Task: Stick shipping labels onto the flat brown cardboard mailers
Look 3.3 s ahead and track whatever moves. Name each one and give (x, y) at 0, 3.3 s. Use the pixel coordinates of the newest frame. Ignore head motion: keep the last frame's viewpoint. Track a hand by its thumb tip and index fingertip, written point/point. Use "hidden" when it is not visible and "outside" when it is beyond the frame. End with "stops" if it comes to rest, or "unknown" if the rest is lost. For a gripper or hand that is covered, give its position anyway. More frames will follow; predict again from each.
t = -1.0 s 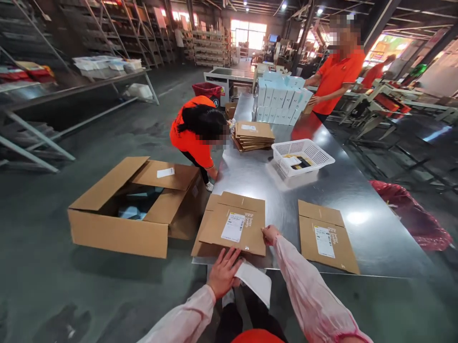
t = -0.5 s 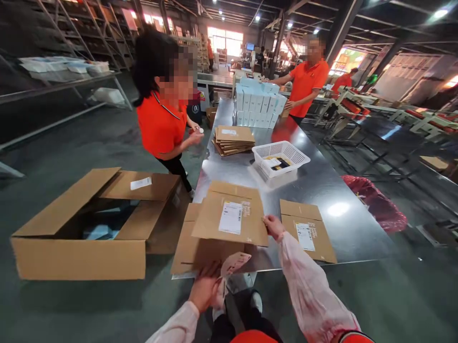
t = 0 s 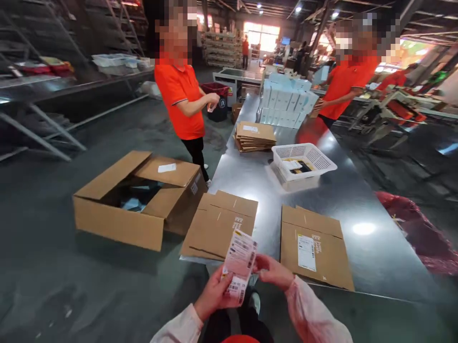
white shipping label sheet: (239, 266) (211, 262)
left hand: (233, 273)/(238, 269) (207, 256)/(207, 261)
right hand: (253, 271)/(257, 257) (204, 261)/(208, 257)

